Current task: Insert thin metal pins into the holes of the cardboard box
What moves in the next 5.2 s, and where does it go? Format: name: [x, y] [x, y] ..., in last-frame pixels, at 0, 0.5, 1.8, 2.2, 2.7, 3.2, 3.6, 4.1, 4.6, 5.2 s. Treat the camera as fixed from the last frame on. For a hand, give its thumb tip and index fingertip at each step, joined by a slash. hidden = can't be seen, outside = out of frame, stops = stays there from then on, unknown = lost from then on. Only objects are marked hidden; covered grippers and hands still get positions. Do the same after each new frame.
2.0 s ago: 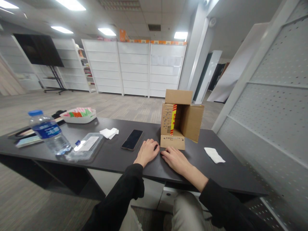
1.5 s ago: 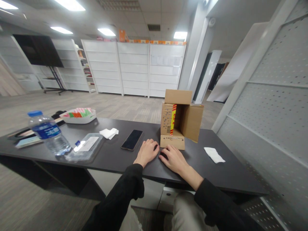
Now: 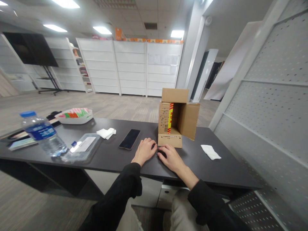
right hand: [159, 154]/[157, 151] [161, 150]/[159, 149] [168, 140]/[166, 135] [166, 142]/[164, 137] [168, 141]/[166, 138] [169, 141]/[168, 137] [170, 141]/[169, 137] [170, 141]/[170, 137] [171, 139]/[170, 137] [171, 138]/[171, 136]

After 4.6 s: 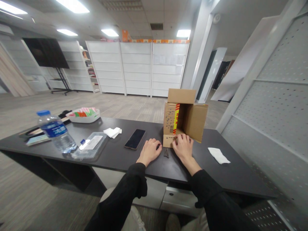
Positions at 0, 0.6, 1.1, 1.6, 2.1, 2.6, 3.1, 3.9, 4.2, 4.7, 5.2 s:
thin metal pin: hidden hidden [174, 136] [173, 135] [172, 145] [170, 155] [169, 154] [168, 154] hidden hidden hidden
right hand: [176, 141]/[176, 138] [176, 139]/[176, 137] [176, 138]/[177, 137] [176, 136]/[176, 135] [175, 146]/[174, 147] [174, 155]/[173, 155] [173, 157]/[171, 157] [172, 156]/[169, 155] stops

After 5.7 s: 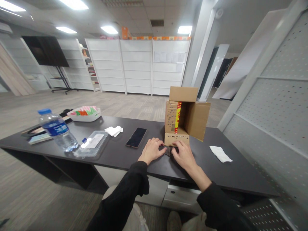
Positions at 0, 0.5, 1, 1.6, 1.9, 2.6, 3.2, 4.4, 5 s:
right hand: [174, 148]/[172, 145] [176, 144]/[173, 138] [176, 143]/[174, 140] [179, 139]/[177, 137] [179, 137]/[177, 135] [177, 135]/[175, 133] [176, 135]/[175, 133] [180, 134]/[179, 133] [180, 135]/[176, 135]

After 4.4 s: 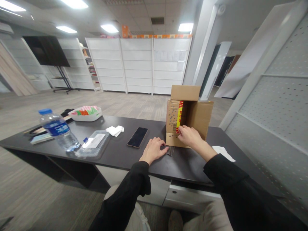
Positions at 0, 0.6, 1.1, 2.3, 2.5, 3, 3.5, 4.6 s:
thin metal pin: [179, 133] [177, 133] [183, 129] [174, 153] stops
right hand: [182, 134]/[180, 133] [181, 134]/[178, 134] [188, 130]/[185, 131] [176, 155]/[173, 153] [176, 156]/[172, 154] [178, 154]/[174, 153] [184, 142]/[182, 139] [183, 138]/[181, 135]

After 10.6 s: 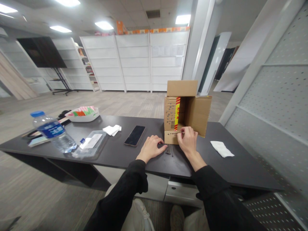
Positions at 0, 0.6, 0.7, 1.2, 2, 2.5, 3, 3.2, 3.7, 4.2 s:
thin metal pin: [181, 132] [181, 131] [181, 131] [178, 131] [172, 144] [170, 148] [169, 149] [169, 149] [170, 149] hidden
right hand: [181, 133]/[180, 132] [181, 132]/[180, 132] [181, 132]/[180, 132] [179, 133]/[178, 132] [175, 144]/[173, 143] [172, 149]/[170, 150] [173, 154]/[171, 155] [173, 155]/[170, 156] [173, 150]/[170, 150] [172, 152]/[168, 153]

